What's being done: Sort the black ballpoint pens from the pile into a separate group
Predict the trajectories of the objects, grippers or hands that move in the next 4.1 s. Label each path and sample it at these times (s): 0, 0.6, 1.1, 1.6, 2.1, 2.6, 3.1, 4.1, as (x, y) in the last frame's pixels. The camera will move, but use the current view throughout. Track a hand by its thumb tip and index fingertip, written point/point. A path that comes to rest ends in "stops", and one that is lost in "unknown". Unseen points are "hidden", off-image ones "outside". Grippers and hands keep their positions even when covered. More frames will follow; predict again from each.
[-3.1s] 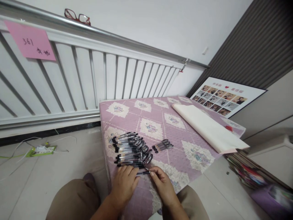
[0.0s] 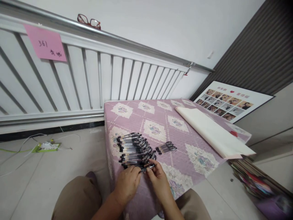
black ballpoint pen: (142, 170) (160, 167) (173, 154) (170, 153) stops
black ballpoint pen: hidden hidden (134, 168) (134, 168) (134, 168) (134, 168) (138, 170) (147, 174)
left hand: (138, 173)/(141, 172) (139, 175)/(143, 168) (139, 174)/(142, 173) (140, 175)/(142, 173) (140, 174)/(141, 175) (139, 172)/(142, 169) (140, 172)/(141, 169) (147, 175)/(148, 171)
right hand: (148, 167)/(149, 160) (168, 164)/(170, 158) (178, 150)/(180, 147) (180, 152)/(179, 149) (183, 149)/(181, 146) (158, 156)/(154, 157) (154, 172)/(151, 171) (159, 168)/(155, 169)

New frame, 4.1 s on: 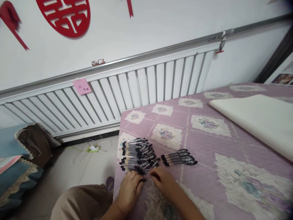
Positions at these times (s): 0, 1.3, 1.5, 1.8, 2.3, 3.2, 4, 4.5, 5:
left hand: (141, 182)/(144, 179) (139, 181)/(144, 177) (141, 182)/(143, 178) (137, 168)/(137, 178) (138, 155)/(141, 167) (138, 181)/(142, 178) stops
right hand: (154, 177)/(149, 177) (151, 178)/(149, 178) (150, 172)/(153, 179) (158, 159)/(158, 171) (156, 154)/(159, 167) (154, 179)/(151, 179) (149, 180)/(145, 178) (149, 181)/(145, 180) (149, 181)/(145, 181)

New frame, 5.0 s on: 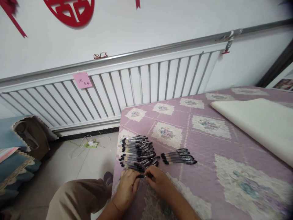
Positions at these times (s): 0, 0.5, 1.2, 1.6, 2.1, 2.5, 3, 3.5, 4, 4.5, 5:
right hand: (149, 178)/(146, 178) (148, 178)/(145, 178) (146, 176)/(145, 178) (146, 176)/(146, 180) (146, 178)/(144, 176) (147, 177)/(146, 180) (152, 169)/(150, 171) (156, 171)/(151, 169) (154, 173)/(150, 171) (156, 169)/(152, 167) (155, 166)/(149, 165)

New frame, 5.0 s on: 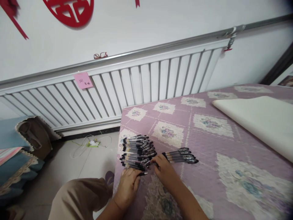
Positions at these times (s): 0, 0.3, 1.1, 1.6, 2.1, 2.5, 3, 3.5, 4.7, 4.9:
black ballpoint pen: (135, 175) (135, 175) (140, 176) (142, 174) (144, 176) (144, 176) (143, 177) (172, 169) (182, 165) (183, 165)
left hand: (138, 177)/(143, 173) (138, 176)/(143, 172) (138, 178)/(143, 174) (139, 178)/(142, 170) (140, 177)/(142, 178) (138, 178)/(141, 179) (139, 179)/(142, 180) (141, 180)/(144, 176) stops
right hand: (156, 165)/(150, 164) (153, 165)/(151, 166) (151, 177)/(146, 175) (153, 175)/(149, 173) (154, 177)/(149, 175) (152, 177)/(147, 176) (152, 180)/(147, 178) (182, 170)/(177, 167) (197, 167)/(195, 163) (199, 167)/(195, 163)

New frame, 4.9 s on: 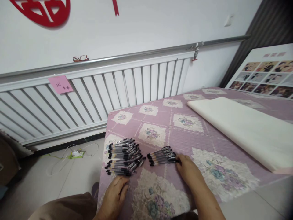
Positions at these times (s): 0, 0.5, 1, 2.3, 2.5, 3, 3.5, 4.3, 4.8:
left hand: (127, 185)/(130, 182) (126, 185)/(130, 181) (127, 184)/(130, 182) (126, 184)/(130, 182) (126, 184)/(130, 183) (126, 184)/(130, 182) (126, 184)/(130, 183) (123, 182)/(126, 175) (123, 182)/(127, 175)
right hand: (178, 162)/(175, 159) (175, 159)/(175, 154) (150, 164)/(152, 152) (155, 163)/(152, 158) (154, 165)/(152, 163) (154, 166)/(152, 163) (151, 165)/(149, 158) (144, 165)/(142, 166) (136, 171)/(135, 171)

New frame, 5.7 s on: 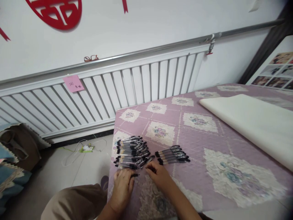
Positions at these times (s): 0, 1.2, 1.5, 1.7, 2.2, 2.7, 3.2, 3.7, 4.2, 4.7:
black ballpoint pen: (128, 175) (130, 177) (130, 178) (129, 177) (129, 178) (129, 178) (129, 178) (130, 178) (135, 176) (135, 176)
right hand: (147, 170)/(145, 170) (143, 177)/(139, 176) (143, 177)/(139, 176) (143, 177)/(139, 176) (142, 178)/(139, 177) (141, 177)/(140, 177) (141, 178)/(141, 178) (141, 179)/(138, 177) (147, 176)/(142, 170) (146, 175)/(145, 176)

